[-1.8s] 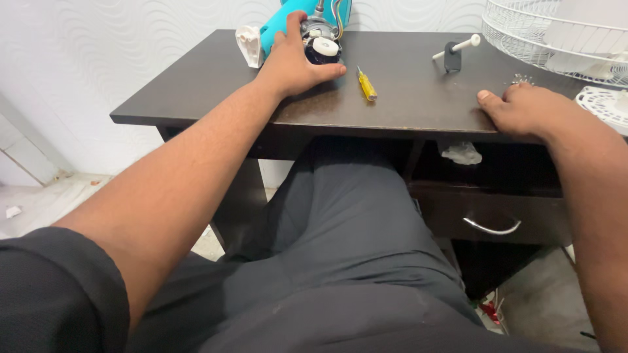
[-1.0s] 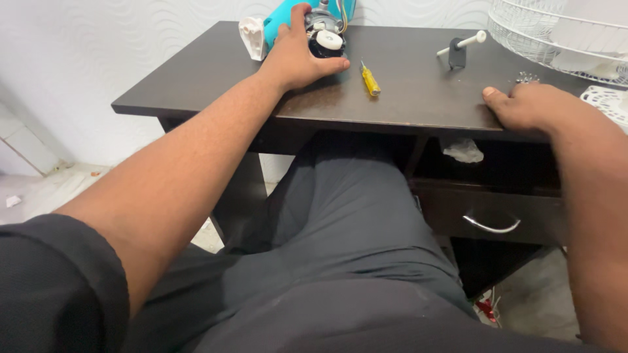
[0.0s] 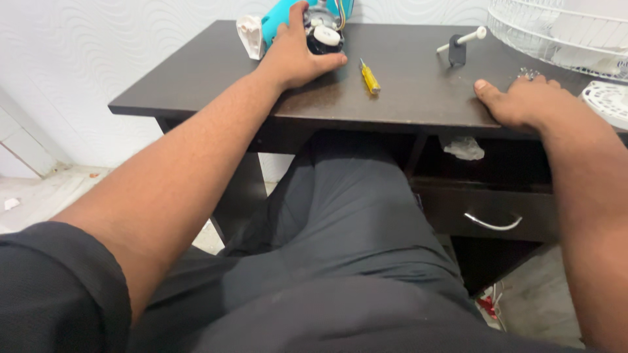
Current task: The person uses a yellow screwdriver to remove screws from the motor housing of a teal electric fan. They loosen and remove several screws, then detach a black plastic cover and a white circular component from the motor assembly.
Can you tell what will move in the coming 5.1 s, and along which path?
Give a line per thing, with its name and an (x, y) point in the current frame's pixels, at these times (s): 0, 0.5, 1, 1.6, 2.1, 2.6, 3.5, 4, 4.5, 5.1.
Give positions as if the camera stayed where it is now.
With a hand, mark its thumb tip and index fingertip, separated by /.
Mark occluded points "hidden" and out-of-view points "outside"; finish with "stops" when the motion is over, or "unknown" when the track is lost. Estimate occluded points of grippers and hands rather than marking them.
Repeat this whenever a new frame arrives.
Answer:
yellow screwdriver: (370, 77) (370, 77) (367, 66) (360, 24) (356, 33) (349, 43) (346, 48) (345, 44) (338, 35) (333, 37)
black gearbox cover with white wheel: (325, 40) (321, 36) (318, 37) (307, 35) (303, 34) (295, 43) (275, 35) (286, 47) (292, 42) (292, 43)
left hand: (341, 63)/outside (335, 58)/outside (323, 58)/outside (308, 51)/(305, 6) (300, 41)/(294, 21) (284, 52)/(279, 25) (286, 58)/(277, 23) (302, 63)/(286, 36) (305, 59)/(300, 33) (305, 61)/(301, 35)
right hand: (479, 86)/(521, 90) (472, 97)/(490, 85) (351, 73)/(377, 65) (365, 37)/(372, 32) (358, 44)/(356, 31) (348, 49)/(337, 30) (348, 50)/(347, 36) (329, 42)/(336, 37) (330, 25)/(336, 28) (325, 21)/(335, 30)

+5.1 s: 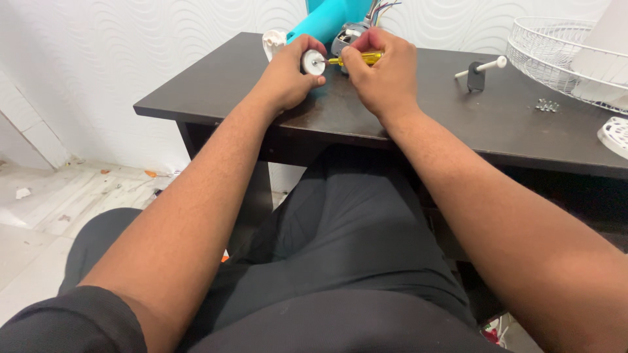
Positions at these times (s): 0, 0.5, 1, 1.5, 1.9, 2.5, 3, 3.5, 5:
yellow screwdriver: (353, 60) (357, 66) (356, 71) (356, 73) (355, 77) (359, 70) stops
left hand: (323, 80)/(321, 55) (321, 92)/(323, 68) (319, 90)/(321, 68) (318, 92)/(322, 70) (319, 92)/(322, 70) (323, 93)/(327, 66) (325, 90)/(327, 65) (323, 84)/(324, 60) (320, 71)/(320, 61)
right hand: (347, 45)/(355, 53) (342, 58)/(349, 69) (341, 68)/(347, 71) (342, 70)/(343, 78) (339, 77)/(339, 81) (346, 64)/(357, 72) (345, 55)/(352, 59) (343, 63)/(348, 61) (351, 59)/(354, 68)

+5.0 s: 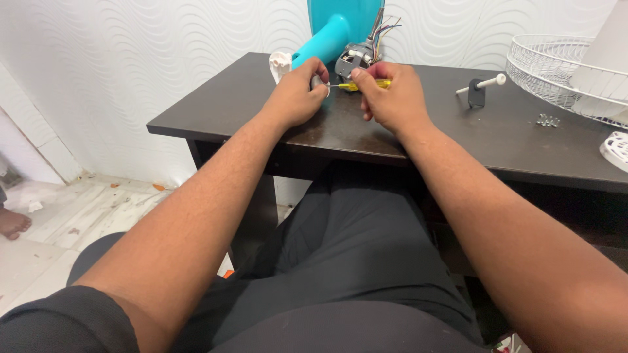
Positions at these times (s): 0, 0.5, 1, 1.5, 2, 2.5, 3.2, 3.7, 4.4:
yellow screwdriver: (361, 85) (374, 75) (367, 83) (360, 91) (353, 99) stops
black gearbox cover with white wheel: (319, 85) (318, 84) (325, 87) (328, 92) stops
left hand: (323, 88)/(323, 79) (323, 88)/(322, 80) (330, 95)/(329, 79) (333, 109)/(342, 84) (336, 110)/(344, 86) (337, 112)/(344, 81) (341, 108)/(344, 81) (341, 104)/(342, 76) (341, 108)/(346, 80)
right hand: (353, 78)/(356, 86) (372, 63)/(367, 70) (353, 103)/(357, 92) (337, 99)/(343, 89) (339, 103)/(345, 93) (341, 103)/(346, 93) (343, 99)/(349, 91) stops

